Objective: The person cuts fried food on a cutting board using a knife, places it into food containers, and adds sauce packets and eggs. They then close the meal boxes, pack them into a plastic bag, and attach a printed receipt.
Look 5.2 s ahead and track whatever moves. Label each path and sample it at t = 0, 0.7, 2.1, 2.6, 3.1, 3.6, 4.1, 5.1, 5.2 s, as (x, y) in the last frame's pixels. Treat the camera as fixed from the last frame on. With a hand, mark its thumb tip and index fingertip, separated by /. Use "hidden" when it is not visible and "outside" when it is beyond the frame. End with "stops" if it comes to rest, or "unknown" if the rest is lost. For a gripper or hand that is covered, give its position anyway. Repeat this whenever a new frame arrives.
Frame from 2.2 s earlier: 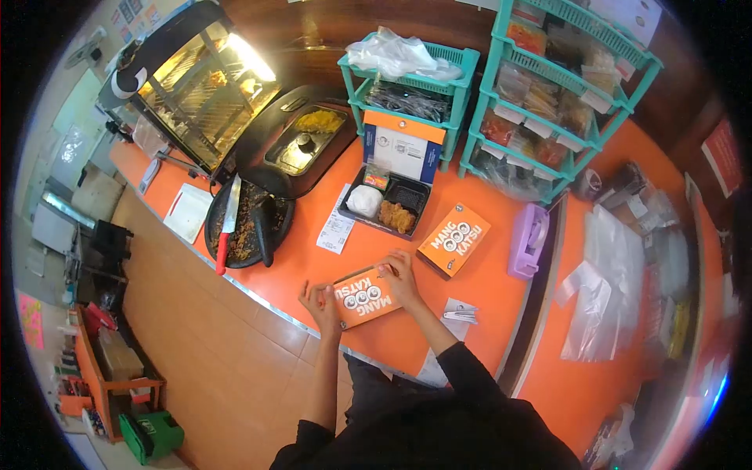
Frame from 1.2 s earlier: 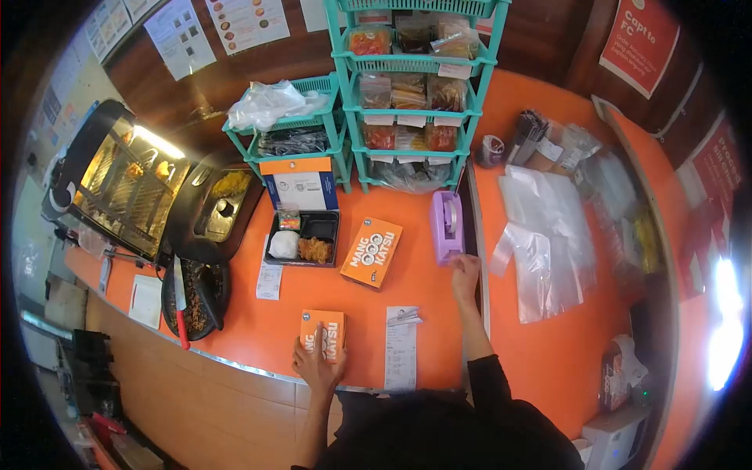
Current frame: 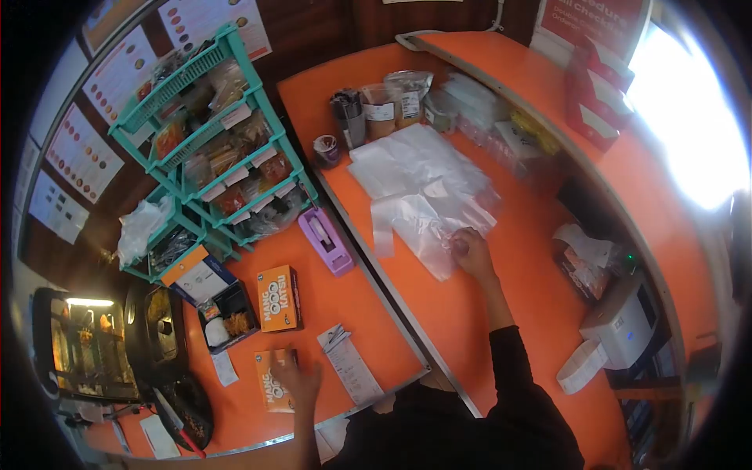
clear plastic carrier bag: (429, 217) (437, 216) (481, 386) (469, 383) (489, 388) (501, 381) (510, 336) stops
left hand: (312, 361)/(290, 347) (434, 203)/(430, 181) (490, 370)/(495, 359) (479, 359)/(480, 350) (496, 371)/(498, 359) (507, 360)/(503, 343) (592, 376)/(593, 362) (592, 387)/(597, 372) (592, 386)/(598, 372)
right hand: (457, 246)/(455, 239) (469, 242)/(473, 237) (651, 400)/(659, 399) (658, 388)/(660, 386) (652, 397)/(657, 394) (593, 376)/(603, 369) (599, 370)/(607, 364) (604, 382)/(628, 371) (606, 381)/(629, 372)

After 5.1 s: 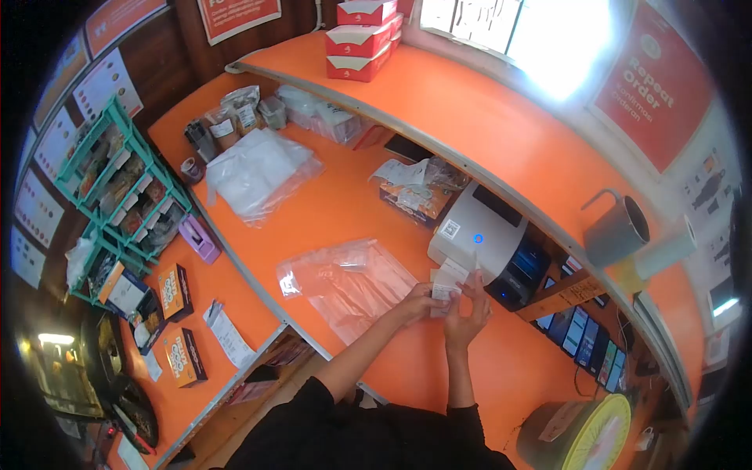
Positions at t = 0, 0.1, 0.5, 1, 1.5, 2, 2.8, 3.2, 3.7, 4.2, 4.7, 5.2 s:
clear plastic carrier bag: (350, 286) (350, 286) (350, 286) (350, 286) (350, 286) (350, 286) (350, 286) (350, 286) (347, 286) (255, 244) (195, 321) (153, 306)
small white sticker label: (443, 290) (443, 291) (451, 289) (432, 300) (162, 296) (179, 355) stops
small white sticker label: (454, 271) (454, 271) (442, 277) (427, 284) (141, 254) (151, 269) (165, 287) stops
left hand: (448, 305)/(454, 289) (447, 304)/(455, 289) (448, 310)/(460, 293) (426, 320)/(441, 299) (178, 358)/(168, 353) (194, 368)/(165, 369) (198, 367)/(167, 364) (194, 364)/(165, 359) (265, 298)/(265, 290) (260, 292)/(262, 277) (180, 330)/(178, 314) (140, 317)/(129, 302)
right hand: (453, 293)/(478, 273) (453, 292)/(478, 272) (453, 287)/(477, 266) (425, 297)/(437, 280) (155, 295)/(143, 258) (169, 361)/(150, 342) (158, 289)/(155, 267) (182, 254)/(182, 244) (319, 242)/(311, 235) (241, 235)/(241, 236) (186, 335)/(196, 328) (176, 266)/(177, 268)

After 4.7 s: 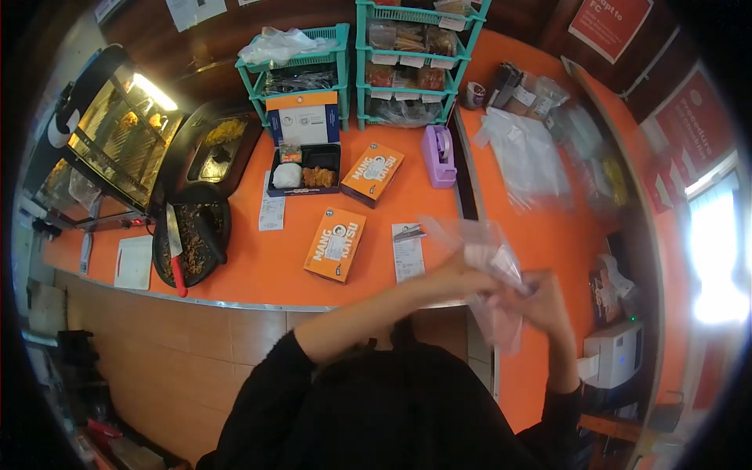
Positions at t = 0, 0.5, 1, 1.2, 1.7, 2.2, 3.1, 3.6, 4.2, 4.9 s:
orange Mang Katsu meal box: (335, 244) (335, 244) (335, 244) (335, 244) (335, 244) (335, 244) (335, 244) (335, 244) (335, 244) (326, 229)
clear plastic carrier bag: (488, 273) (464, 219) (431, 233) (418, 185) (356, 183) (301, 192) (327, 218) (329, 223) (305, 220) (267, 274)
small clear plastic packet: hidden hidden hidden hidden hidden hidden (288, 0) (284, 11) (257, 154) hidden
left hand: (507, 288)/(504, 264) (421, 206)/(430, 181) (392, 215)/(397, 198) (325, 188)/(326, 169) (285, 212)/(289, 182) (255, 222)/(246, 191) (296, 250)/(274, 224) (294, 258)/(284, 239) (286, 251)/(273, 226) (248, 311)/(236, 283)
right hand: (499, 293)/(515, 295) (537, 223)/(539, 228) (485, 204)/(489, 196) (513, 182)/(524, 157) (429, 197)/(437, 190) (373, 188)/(372, 169) (284, 14)/(293, 7) (294, 27)/(299, 22) (286, 174)/(284, 171) (346, 241)/(309, 210)

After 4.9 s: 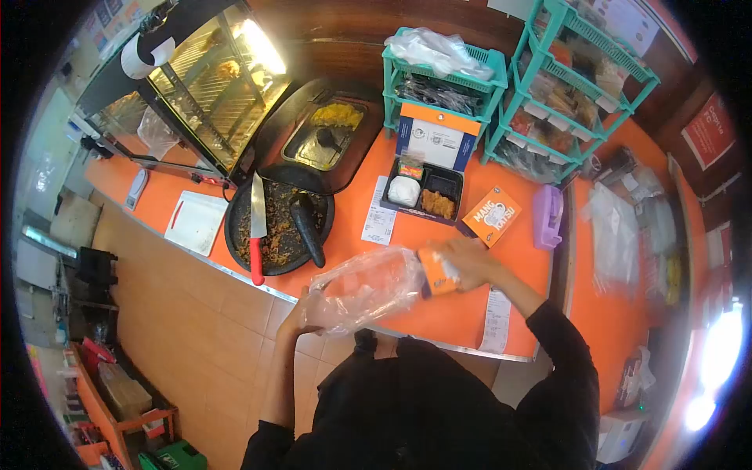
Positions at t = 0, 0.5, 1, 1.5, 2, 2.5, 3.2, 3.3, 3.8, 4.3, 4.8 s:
orange Mang Katsu meal box: (444, 268) (401, 270) (414, 300) (410, 303) (410, 303) hidden hidden hidden hidden hidden (440, 297)
orange Mang Katsu meal box: (490, 216) (490, 216) (490, 216) (490, 216) (399, 278) (416, 299) (433, 305) (436, 306) (455, 312) (455, 312) (440, 276)
clear plastic carrier bag: (362, 289) (424, 295) (405, 296) (416, 301) (416, 309) (412, 300) (456, 320) (448, 315) (404, 298) (408, 291) (411, 266)
small white sticker label: (495, 214) (495, 214) (495, 214) (464, 241) (413, 283) hidden hidden hidden hidden hidden hidden
left hand: (336, 325)/(326, 290) (378, 295)/(381, 281) (375, 295)/(375, 270) (382, 327)/(380, 277) (378, 324)/(386, 277) (372, 318)/(387, 262) (438, 312)/(456, 283) (430, 298)/(448, 274) (350, 310)/(359, 246) (425, 316)/(434, 287) (428, 248)/(416, 248)
right hand: (461, 286)/(435, 245) (397, 294)/(423, 232) (403, 324)/(400, 276) (476, 202)/(511, 191) (405, 305)/(413, 249) (418, 327)/(401, 286) (440, 330)/(447, 314) (430, 337)/(436, 299) (413, 310)/(422, 295) (405, 298)/(406, 275) (448, 328)/(453, 312)

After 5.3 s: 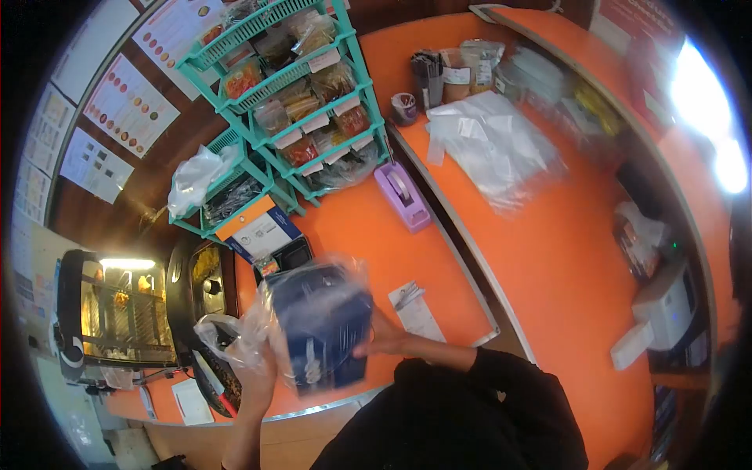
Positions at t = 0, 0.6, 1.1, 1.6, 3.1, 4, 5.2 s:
orange Mang Katsu meal box: (300, 317) (344, 324) stops
clear plastic carrier bag: (300, 327) (338, 332) (344, 326) (344, 319) (349, 323) (341, 323) (336, 325)
left hand: (262, 340)/(259, 332) (330, 319)/(335, 329) (329, 321)/(334, 325) (341, 322)/(333, 320) (335, 322)/(331, 324) (310, 305)/(306, 309) (405, 248)/(402, 249)
right hand: (350, 359)/(344, 295) (408, 96)/(405, 93) (393, 172)/(386, 172) (344, 333)/(347, 325) (340, 320)/(338, 311) (370, 281)/(372, 275) (455, 261)/(467, 268)

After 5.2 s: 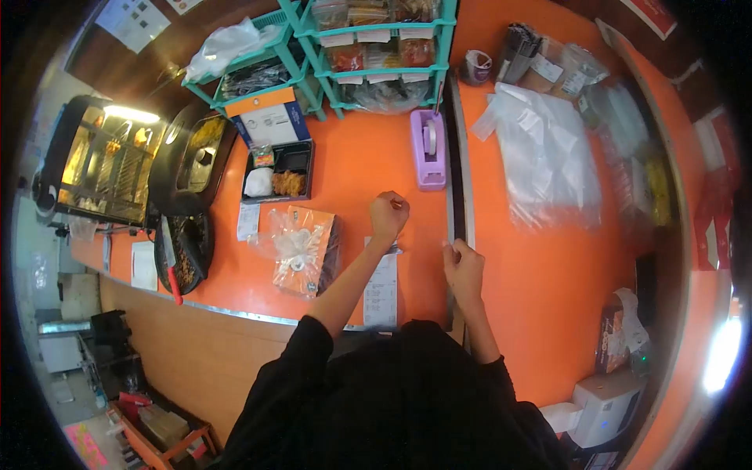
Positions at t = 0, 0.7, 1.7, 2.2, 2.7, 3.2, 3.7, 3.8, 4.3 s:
orange Mang Katsu meal box: hidden hidden hidden hidden (519, 331) (546, 361) stops
orange Mang Katsu meal box: (305, 249) (305, 249) (305, 249) (321, 282) (533, 334) (564, 366) stops
clear plastic carrier bag: (301, 248) (301, 248) (301, 248) (330, 270) (535, 341) (558, 354) stops
long printed receipt: (381, 288) (374, 284) (311, 265) (322, 309) (521, 358) (554, 363) stops
strip of clear tape: (423, 229) (342, 287) (311, 263) hidden hidden hidden hidden hidden hidden
left hand: (405, 202)/(400, 202) (327, 281)/(321, 283) (282, 254)/(277, 242) (334, 278)/(341, 269) (554, 340)/(554, 334) (523, 426)/(537, 406) (565, 421)/(572, 415) stops
right hand: (446, 244)/(454, 257) (392, 288)/(395, 297) (336, 276)/(343, 274) (382, 377)/(383, 373) outside outside (568, 445)/(574, 443) (571, 434)/(578, 433) (581, 438)/(580, 441)

